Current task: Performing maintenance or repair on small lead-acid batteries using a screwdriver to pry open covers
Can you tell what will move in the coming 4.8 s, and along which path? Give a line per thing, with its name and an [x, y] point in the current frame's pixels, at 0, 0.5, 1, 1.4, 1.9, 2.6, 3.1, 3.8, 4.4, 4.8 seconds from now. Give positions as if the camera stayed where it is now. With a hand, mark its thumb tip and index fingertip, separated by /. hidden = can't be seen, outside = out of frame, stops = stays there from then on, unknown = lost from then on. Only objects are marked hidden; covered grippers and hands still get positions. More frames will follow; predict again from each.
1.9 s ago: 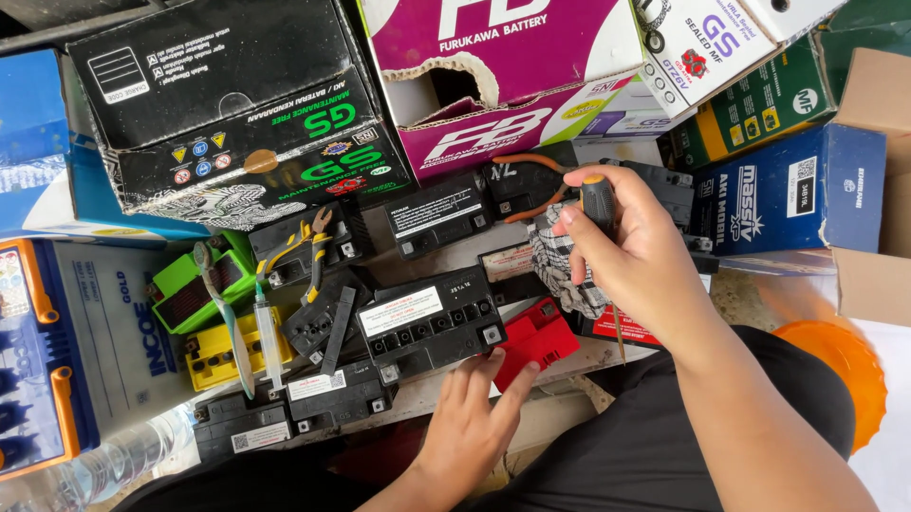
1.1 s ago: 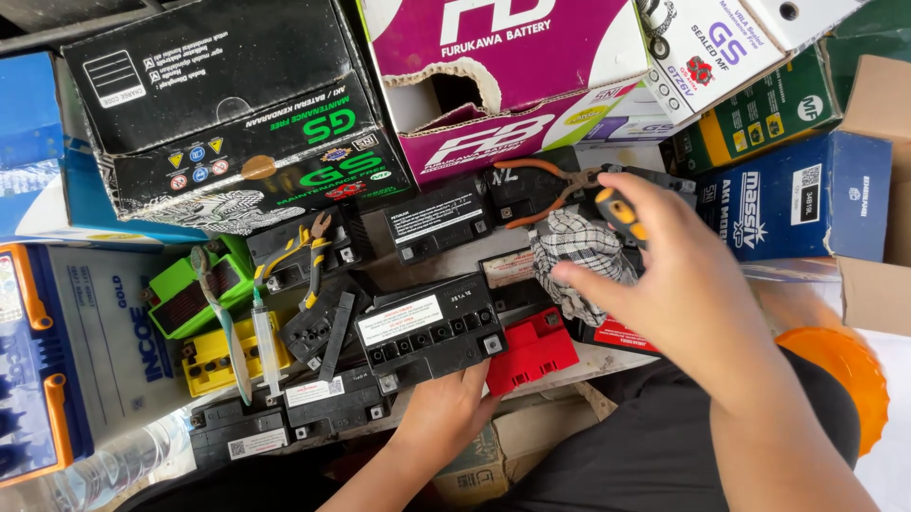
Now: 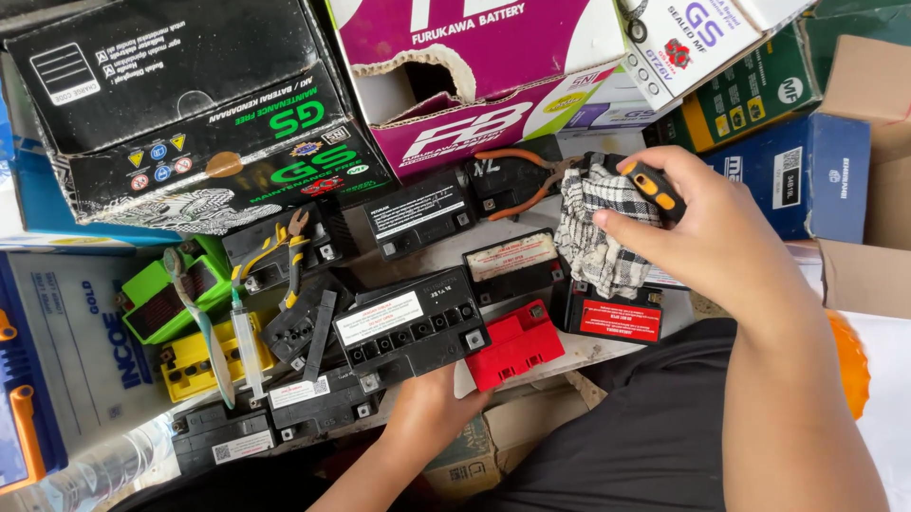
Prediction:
screwdriver with black and orange handle: [648, 188] [632, 195] [632, 196] [635, 205] [616, 190] [585, 273] [684, 211] [646, 245] [557, 294] [543, 292]
black and white checkered cloth: [606, 228] [596, 237] [596, 240] [588, 248] [574, 241] [578, 220] [598, 204] [603, 233] [574, 216] [574, 216]
black battery with white label and six open cells: [410, 329] [410, 329] [410, 329] [410, 329] [410, 329] [410, 329] [410, 329] [410, 329] [410, 329] [395, 343]
left hand: [485, 392]/[467, 348] [483, 409]/[465, 351] [475, 393]/[466, 360] [462, 395]/[428, 409] [455, 388]/[442, 367] [457, 390]/[437, 363] [454, 394]/[434, 353] [453, 454]/[450, 421] [404, 416]/[338, 291] [389, 403]/[349, 300]
right hand: [604, 221]/[620, 181] [591, 232]/[613, 190] [593, 231]/[617, 185] [591, 241]/[619, 192] [568, 234]/[607, 171] [562, 291]/[558, 234] [644, 221]/[658, 206] [616, 269]/[640, 228] [551, 311]/[537, 245] [551, 311]/[533, 238]

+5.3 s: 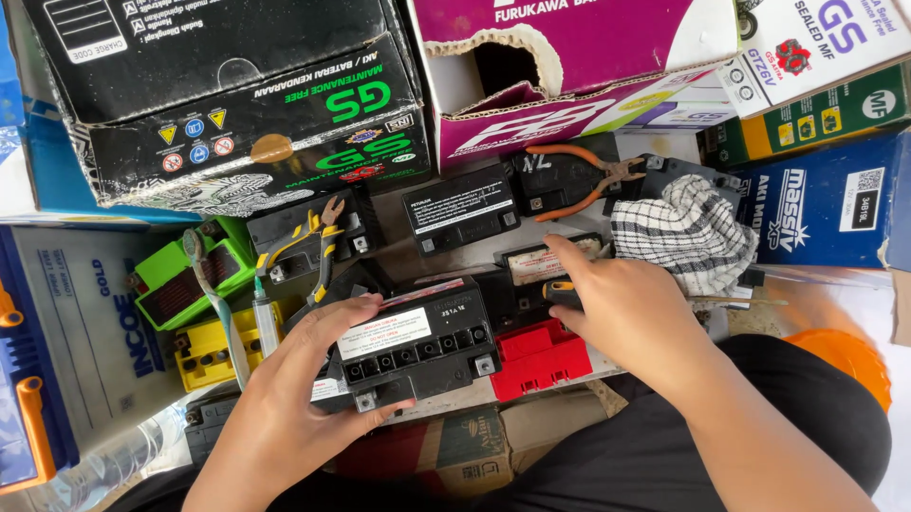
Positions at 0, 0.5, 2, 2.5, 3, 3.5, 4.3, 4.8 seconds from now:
screwdriver with black and orange handle: [567, 292] [563, 285] [548, 271] [555, 274] [646, 264] [594, 267] [702, 289] [568, 260]
small black battery with stained label: [549, 274] [546, 275] [545, 272] [547, 274] [605, 259] [565, 264] [584, 272] [584, 272]
left hand: [404, 410]/[375, 305] [405, 408]/[376, 306] [406, 408]/[379, 303] [407, 405]/[379, 305] [401, 404]/[376, 301] [407, 404]/[374, 305] [424, 403]/[394, 304] [425, 403]/[392, 305]
right hand: [558, 312]/[551, 238] [564, 313]/[548, 238] [551, 312]/[542, 234] [564, 309]/[550, 242] [608, 306]/[611, 213] [580, 295]/[556, 234] [696, 299]/[690, 223] [542, 276]/[547, 221]

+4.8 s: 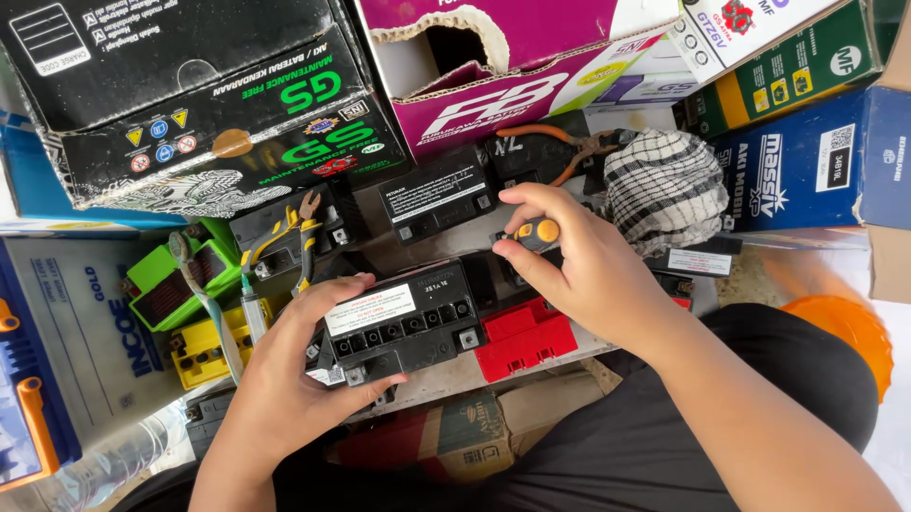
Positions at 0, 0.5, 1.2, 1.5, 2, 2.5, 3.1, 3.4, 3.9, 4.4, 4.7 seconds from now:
screwdriver with black and orange handle: [530, 235] [516, 243] [513, 247] [527, 239] [521, 241] [522, 242] [520, 246] [520, 246] [521, 252] [515, 256] [520, 263]
right hand: [506, 252]/[507, 198] [492, 264]/[489, 211] [486, 267]/[491, 242] [503, 262]/[502, 227] [497, 264]/[496, 232] [497, 266]/[500, 237] [493, 270]/[497, 241] [497, 270]/[498, 242] [497, 275]/[496, 251] [492, 283]/[491, 260] [495, 288]/[503, 268]

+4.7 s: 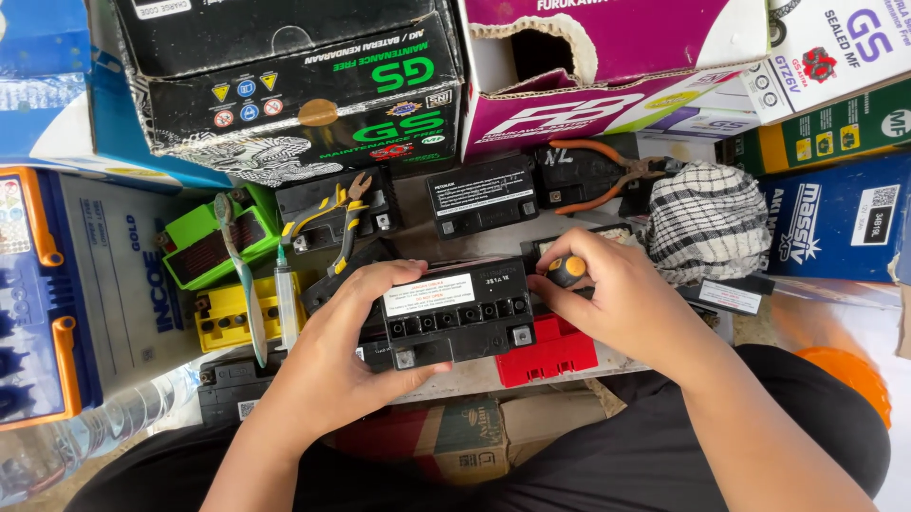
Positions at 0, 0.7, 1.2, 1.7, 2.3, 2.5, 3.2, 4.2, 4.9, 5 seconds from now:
screwdriver with black and orange handle: [564, 270] [572, 305] [570, 313] [576, 309] [587, 302] [613, 294] [636, 266] [667, 253] [724, 268] [702, 270]
left hand: [441, 370]/[419, 274] outside/[419, 456] [451, 370]/[481, 348] [516, 397]/[503, 367] [530, 384]/[522, 349] [532, 387]/[515, 359] [456, 359]/[470, 337] [489, 348]/[492, 333] [498, 372]/[493, 377] [507, 390]/[513, 387]
right hand: [536, 292]/[545, 274] [543, 322]/[551, 306] [546, 329]/[552, 314] [548, 325]/[558, 312] [568, 315]/[574, 303] [596, 304]/[587, 295] [619, 268]/[614, 254] [662, 213]/[666, 210] [786, 168]/[750, 186] [745, 177]/[718, 195]

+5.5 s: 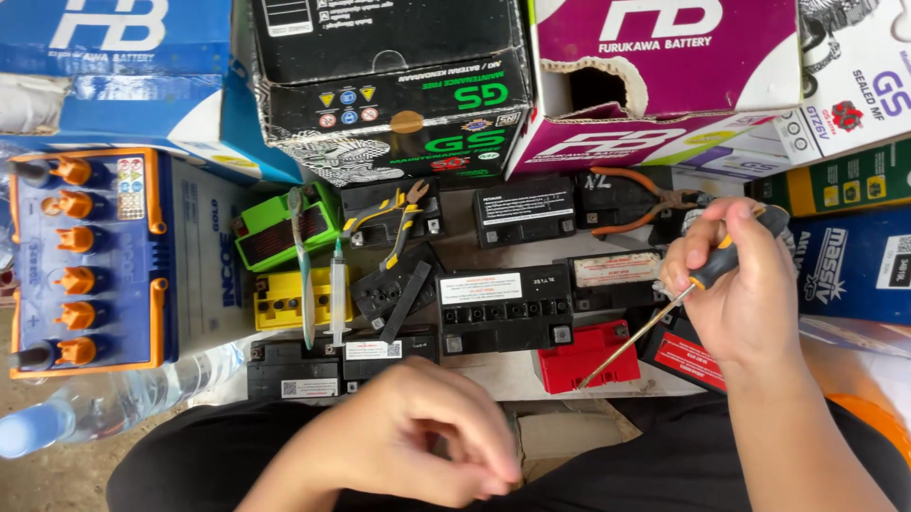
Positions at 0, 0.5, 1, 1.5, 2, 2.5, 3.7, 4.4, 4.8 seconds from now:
screwdriver with black and orange handle: [695, 283] [693, 280] [691, 281] [693, 280] [716, 272] [731, 259] [715, 438] [738, 396] [757, 358]
left hand: [503, 491]/[512, 477] [365, 298]/[376, 267] [364, 296]/[375, 259] [367, 297]/[377, 250] [366, 259]/[367, 223] [396, 287]/[403, 248] [533, 359]/[517, 278] stops
right hand: [733, 205]/[710, 219] [736, 208]/[712, 218] [736, 207]/[709, 221] [737, 209]/[711, 220] [783, 202]/[749, 207] [821, 217]/[798, 199] [767, 510]/[746, 450] [899, 428]/[763, 441] [908, 381]/[906, 365]

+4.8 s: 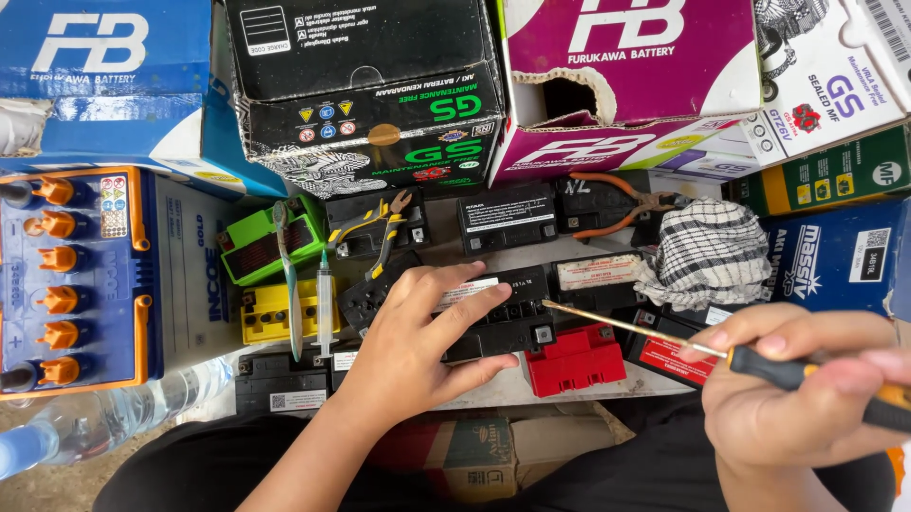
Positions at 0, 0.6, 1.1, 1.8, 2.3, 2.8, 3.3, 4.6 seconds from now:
screwdriver with black and orange handle: [727, 356] [720, 307] [721, 296] [738, 268] [685, 236] [582, 268] [574, 268] [572, 271]
left hand: [514, 359]/[503, 290] [511, 359]/[503, 290] [511, 364]/[495, 286] [451, 356]/[447, 350] [465, 358]/[457, 351] [454, 352]/[452, 350] [358, 287]/[359, 283] [356, 305]/[357, 294]
right hand: [863, 372]/[862, 357] [835, 274]/[838, 278] [826, 257]/[825, 265] [836, 220]/[828, 228] [729, 234]/[747, 228] [591, 310]/[573, 292] [609, 330]/[554, 308] [607, 312]/[564, 300]

